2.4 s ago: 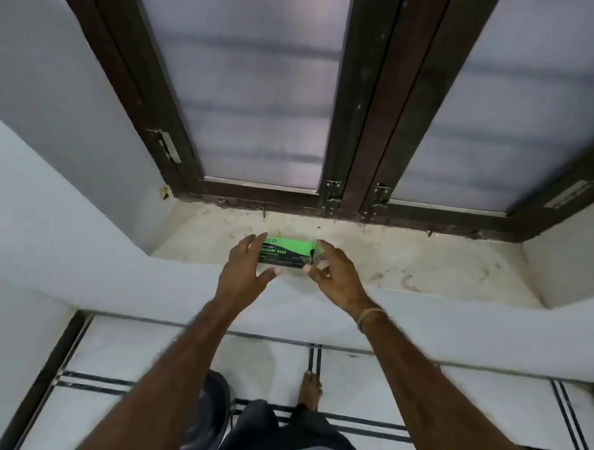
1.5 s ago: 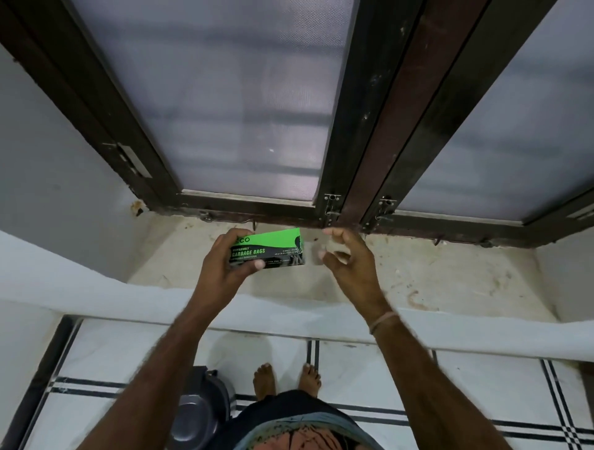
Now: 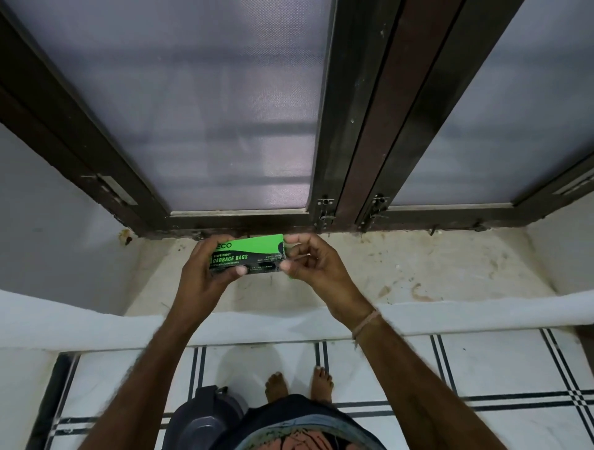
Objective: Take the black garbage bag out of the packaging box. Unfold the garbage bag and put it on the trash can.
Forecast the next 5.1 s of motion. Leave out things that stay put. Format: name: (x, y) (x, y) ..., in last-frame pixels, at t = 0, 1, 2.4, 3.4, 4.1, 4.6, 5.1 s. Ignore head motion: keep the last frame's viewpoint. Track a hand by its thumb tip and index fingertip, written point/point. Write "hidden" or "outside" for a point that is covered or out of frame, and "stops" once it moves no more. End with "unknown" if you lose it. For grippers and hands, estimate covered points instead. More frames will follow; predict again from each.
green and black garbage bag box: (248, 254) (262, 247) (248, 267) stops
roll of black garbage bags: hidden hidden (275, 258) (285, 284) (289, 291) stops
single black garbage bag: hidden hidden hidden (307, 276) (313, 279) (320, 282) (320, 282)
left hand: (246, 268)/(238, 241) (258, 261)/(260, 223) (270, 244)/(274, 246) (288, 257)/(301, 257) (283, 259)/(300, 258) (281, 266)/(307, 264) (285, 267)/(309, 266)
right hand: (282, 266)/(285, 243) (299, 247)/(287, 243) (301, 265)/(295, 260) (311, 249)/(310, 261) (322, 248)/(308, 258) (317, 251)/(306, 269) (321, 255)/(308, 259)

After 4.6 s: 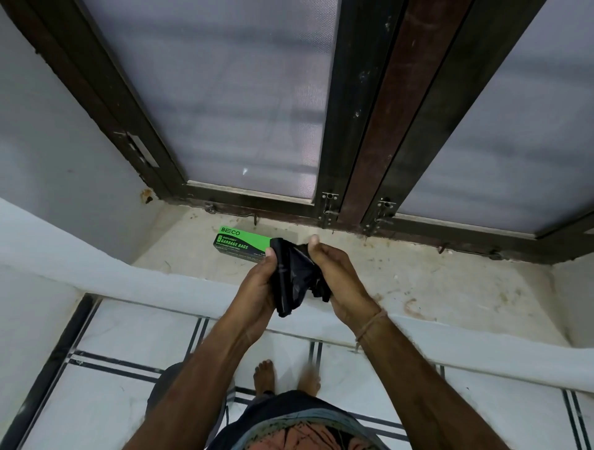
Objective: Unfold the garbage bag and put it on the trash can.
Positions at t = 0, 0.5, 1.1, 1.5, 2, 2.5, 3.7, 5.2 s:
roll of black garbage bags: (281, 276) (280, 274) (276, 275) (275, 279) (276, 284) (281, 286) (264, 276) (313, 255)
single black garbage bag: (307, 272) (308, 272) (307, 271) (307, 275) (308, 280) (310, 284) (314, 281) (338, 304)
left hand: (273, 247)/(299, 252) (275, 250)/(302, 255) (270, 249)/(297, 252) (271, 251)/(296, 256) (266, 255)/(294, 260) (268, 256)/(296, 259) (248, 247)/(266, 262) (271, 266)/(266, 232)
right hand: (311, 241)/(297, 257) (315, 246)/(303, 248) (316, 249)/(304, 248) (312, 254)/(304, 255) (296, 256)/(295, 271) (308, 258)/(295, 264) (318, 245)/(307, 262) (334, 262)/(330, 256)

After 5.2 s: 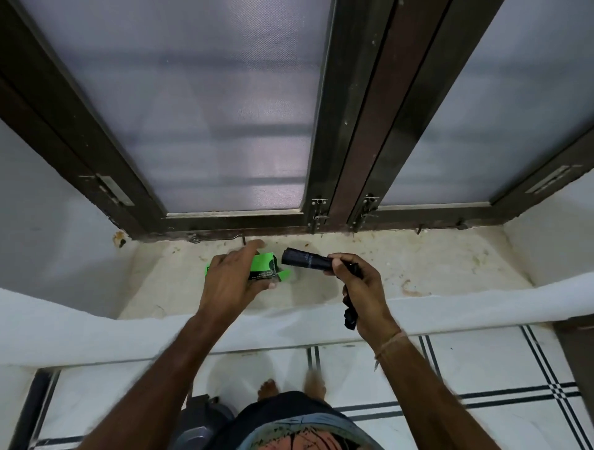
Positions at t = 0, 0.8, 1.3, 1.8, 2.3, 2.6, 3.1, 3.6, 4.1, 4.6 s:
green and black garbage bag box: (243, 269) (245, 270) (255, 267) (256, 271) (256, 271) (254, 270) (259, 278) stops
roll of black garbage bags: (316, 262) (301, 264) (292, 263) hidden hidden hidden hidden hidden hidden hidden
single black garbage bag: (351, 302) (345, 297) (319, 292) (316, 282) (330, 287) (330, 284) (321, 283) (323, 287) (323, 287) (317, 287)
left hand: (276, 282)/(263, 249) (268, 285)/(268, 245) (280, 281)/(272, 249) (284, 283)/(277, 250) (281, 281)/(278, 251) (280, 284)/(276, 251) (282, 294)/(282, 261) stops
right hand: (338, 263)/(332, 258) (322, 263)/(317, 258) (297, 258)/(300, 261) (290, 273)/(289, 262) (306, 266)/(314, 251) (304, 262)/(298, 249) (292, 274)/(295, 270) (295, 270)/(297, 275) (295, 271)/(298, 273) (292, 274)/(295, 271)

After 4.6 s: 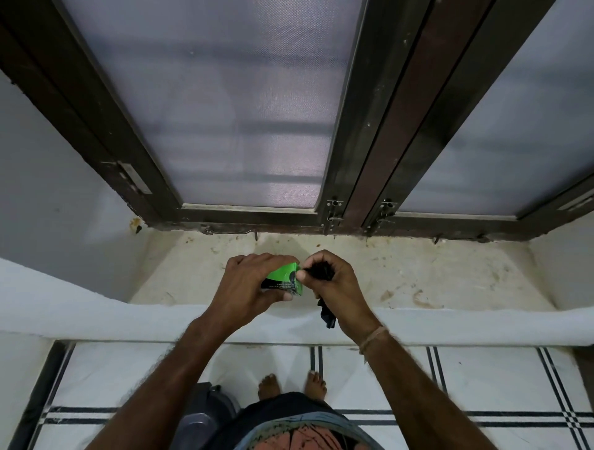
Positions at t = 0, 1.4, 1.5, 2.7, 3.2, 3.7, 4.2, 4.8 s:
green and black garbage bag box: (270, 277) (252, 274) stops
single black garbage bag: (325, 289) (280, 389) (285, 425) outside outside outside outside outside
left hand: (292, 295)/(294, 260) (244, 362)/(248, 352) (258, 393)/(262, 382) outside outside outside outside outside
right hand: (301, 274)/(305, 271) (290, 361)/(289, 378) (293, 389)/(293, 404) outside outside outside outside outside

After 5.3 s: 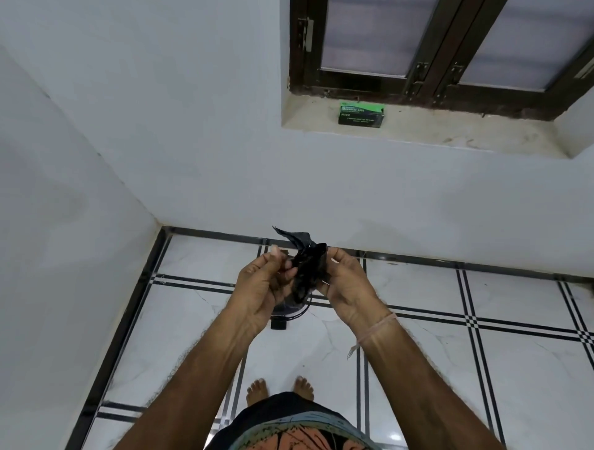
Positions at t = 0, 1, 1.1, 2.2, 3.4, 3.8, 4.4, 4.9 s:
single black garbage bag: (305, 264) (296, 252) (295, 257) (288, 281) (215, 248) (197, 232) (222, 236) (260, 277)
left hand: (282, 245)/(294, 260) (273, 245)/(288, 249) (260, 245)/(281, 248) (242, 277)/(252, 267) (158, 238)/(176, 237) (145, 212)/(164, 211) (177, 225)/(195, 222) (238, 264)/(249, 264)
right hand: (314, 257)/(314, 255) (319, 241)/(310, 247) (326, 241)/(313, 244) (324, 264)/(320, 246) (259, 215)/(249, 226) (250, 208)/(235, 220) (262, 212)/(251, 219) (280, 257)/(275, 268)

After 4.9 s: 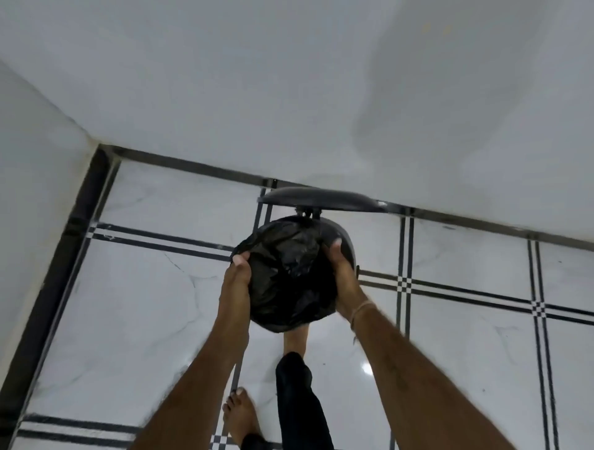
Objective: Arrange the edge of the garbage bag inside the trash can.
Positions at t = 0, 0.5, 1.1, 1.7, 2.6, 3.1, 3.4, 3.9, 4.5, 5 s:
single black garbage bag: (289, 273) (306, 264) (305, 268) (306, 260) (302, 251) (304, 246) (305, 248) (305, 249) (304, 252) (303, 254)
left hand: (242, 249)/(267, 248) (258, 252)/(262, 246) (251, 243)/(251, 245) (295, 225)/(292, 238) (273, 222)/(281, 215) (267, 224)/(268, 225) (260, 232)/(261, 234) (249, 241)/(252, 252) (248, 265)/(257, 268) (245, 268)/(254, 272)
right hand: (331, 233)/(309, 246) (350, 244)/(342, 246) (345, 245)/(342, 240) (336, 235)/(334, 227) (338, 226)/(334, 221) (347, 219)/(340, 233) (351, 235)/(346, 246) (357, 259)/(355, 258) (354, 258)/(350, 267) (354, 273)/(355, 271)

